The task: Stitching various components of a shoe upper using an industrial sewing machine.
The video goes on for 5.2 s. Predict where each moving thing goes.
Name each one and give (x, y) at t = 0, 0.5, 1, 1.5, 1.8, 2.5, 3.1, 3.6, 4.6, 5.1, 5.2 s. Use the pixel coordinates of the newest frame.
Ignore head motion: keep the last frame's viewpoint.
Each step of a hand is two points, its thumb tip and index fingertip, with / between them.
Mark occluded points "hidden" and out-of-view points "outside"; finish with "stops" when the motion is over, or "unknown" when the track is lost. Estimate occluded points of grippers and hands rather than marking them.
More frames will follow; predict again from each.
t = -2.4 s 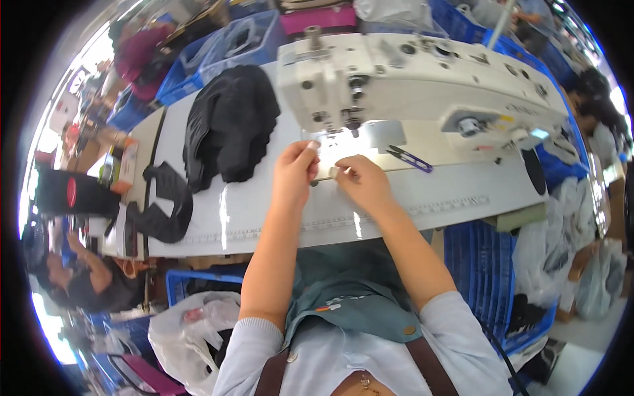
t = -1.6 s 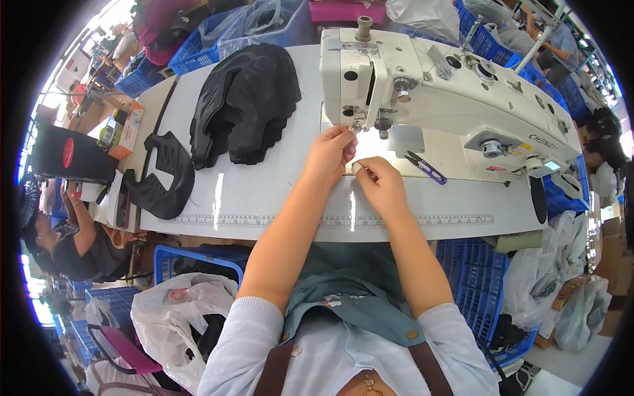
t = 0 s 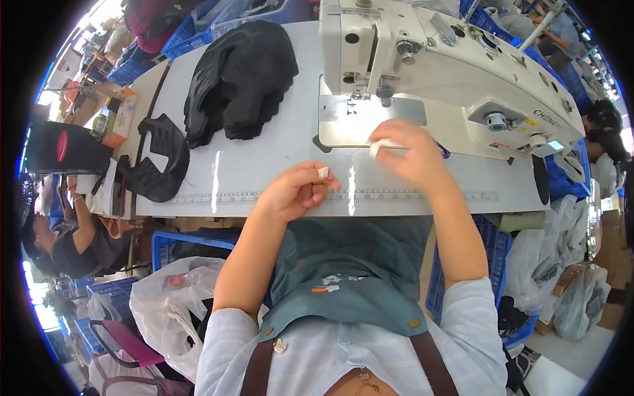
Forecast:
purple thread snips: (444, 152) (416, 148) (376, 178) (391, 190) (436, 146) (446, 149) stops
left hand: (323, 170)/(328, 176) (331, 158)/(339, 162) (337, 161)/(344, 166) (332, 164)/(340, 165) (345, 170)/(352, 172) (330, 141)/(328, 141) (339, 98)/(334, 96) (347, 111)/(352, 106) (347, 118)/(349, 112) (349, 120)/(348, 116) (350, 122)/(350, 117)
right hand: (381, 155)/(378, 148) (418, 154)/(418, 145) (372, 187)/(366, 169) (384, 203)/(375, 188) (427, 151)/(429, 137) (364, 139)/(367, 139) (361, 113)/(367, 114) (360, 121)/(362, 121) (361, 125)/(363, 126) stops

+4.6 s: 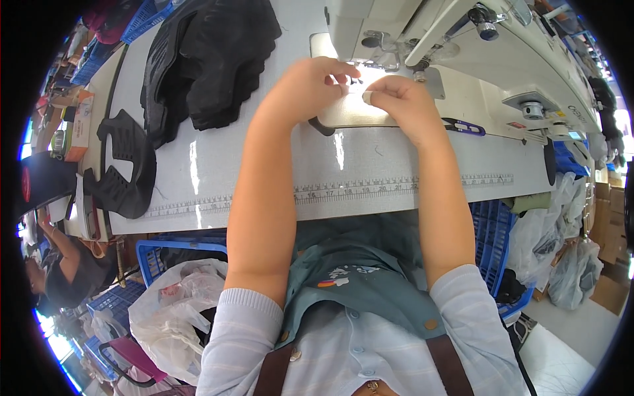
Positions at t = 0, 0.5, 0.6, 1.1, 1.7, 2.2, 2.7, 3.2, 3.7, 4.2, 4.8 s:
left hand: (349, 89)/(350, 80) (351, 92)/(349, 86) (353, 94)/(352, 87) (352, 95)/(348, 91) (347, 94)/(343, 92) (339, 99)/(338, 93) (331, 76)/(327, 73) (335, 76)/(329, 76) (338, 72)/(331, 71) (344, 64)/(337, 65) (351, 66)/(341, 63)
right hand: (367, 97)/(368, 98) (368, 95)/(369, 97) (368, 96)/(369, 98) (368, 97)/(369, 96) (368, 105)/(366, 91) (358, 103)/(357, 97) (370, 81)/(376, 81) (368, 77)/(371, 81) (368, 76)/(373, 81) (375, 69)/(380, 74) (366, 72)/(372, 78)

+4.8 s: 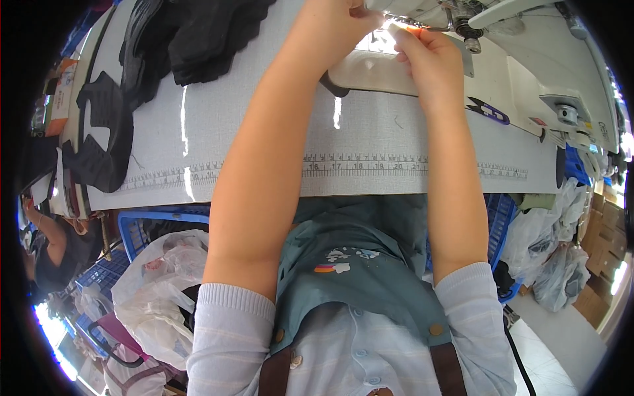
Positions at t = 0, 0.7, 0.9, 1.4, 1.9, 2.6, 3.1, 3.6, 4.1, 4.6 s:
left hand: (375, 22)/(362, 18) (335, 87)/(333, 75) (339, 75)/(338, 65) (351, 46)/(345, 40) (348, 25)/(343, 20) (353, 28)/(348, 22) stops
right hand: (392, 31)/(396, 40) (355, 100)/(348, 78) (363, 88)/(365, 82) (389, 53)/(394, 51) (385, 41)/(388, 41) stops

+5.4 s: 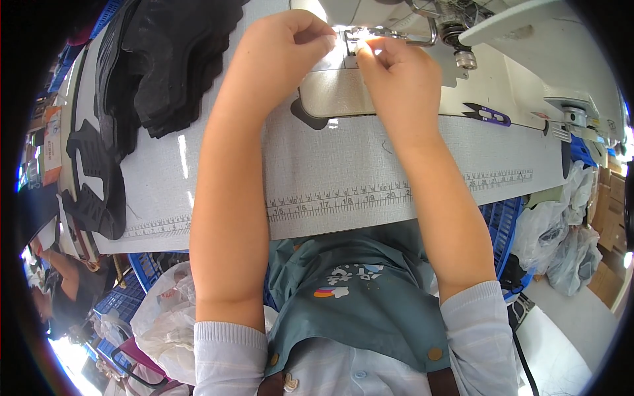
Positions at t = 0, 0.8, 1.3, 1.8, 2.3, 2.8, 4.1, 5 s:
left hand: (329, 43)/(323, 38) (329, 44)/(323, 38) (330, 43)/(322, 37) (329, 44)/(323, 37) (330, 43)/(323, 36) (330, 45)/(321, 42) (295, 7)/(299, 7) (326, 54)/(312, 58)
right hand: (365, 52)/(370, 48) (363, 52)/(372, 57) (361, 51)/(369, 54) (360, 51)/(369, 54) (362, 49)/(369, 52) (362, 48)/(374, 56) (373, 65)/(382, 63) (365, 80)/(364, 73)

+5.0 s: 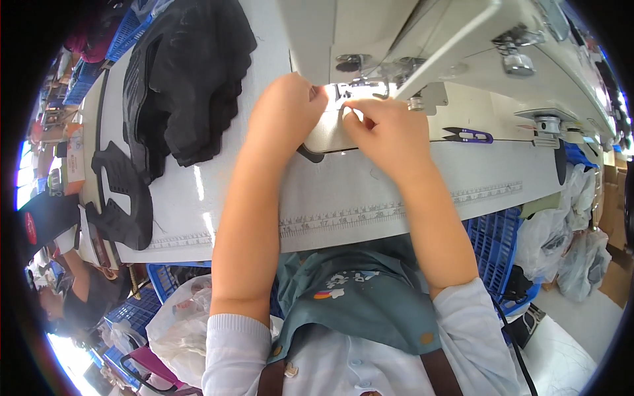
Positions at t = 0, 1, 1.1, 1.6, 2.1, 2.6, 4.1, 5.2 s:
purple thread snips: (470, 136) (335, 114) (312, 113) (305, 98) (295, 102) (299, 101) hidden (462, 102)
black shoe upper piece: (193, 81) (193, 81) (193, 81) (193, 81) (193, 81) (193, 81) (187, 60) (341, 193)
left hand: (320, 96)/(310, 99) (282, 92)/(279, 91) (280, 94)/(280, 92) (280, 94)/(277, 92) (283, 97)/(279, 94) (277, 96)/(277, 94) (123, 47)/(117, 52) (318, 122)/(310, 114)
right hand: (353, 118)/(353, 111) (336, 127)/(326, 111) (326, 122)/(314, 102) (318, 108)/(316, 85) (318, 113)/(308, 91) (320, 113)/(312, 90) (447, 103)/(454, 83) (371, 120)/(373, 112)

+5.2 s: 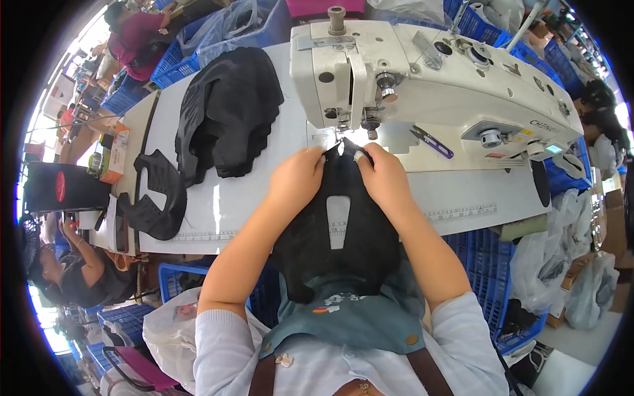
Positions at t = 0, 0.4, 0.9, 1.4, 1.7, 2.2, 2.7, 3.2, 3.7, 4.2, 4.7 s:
black shoe upper piece: (339, 218) (347, 214) (346, 224) (351, 223) (352, 214) (347, 211) stops
left hand: (323, 158)/(318, 153) (328, 153)/(320, 151) (329, 159)/(323, 155) (326, 155)/(323, 151) (327, 157)/(324, 156) (328, 153)/(317, 154) (328, 151)/(318, 151) (327, 143)/(320, 144) (329, 140)/(324, 140) (329, 134)/(330, 128) (329, 134)/(329, 127)
right hand: (361, 158)/(364, 153) (354, 152)/(365, 153) (354, 156)/(358, 154) (353, 149)/(357, 145) (353, 149)/(355, 151) (352, 149)/(360, 147) (352, 149)/(366, 147) (350, 143)/(363, 144) (350, 144)/(363, 139) (347, 140)/(358, 133) (348, 140)/(362, 133)

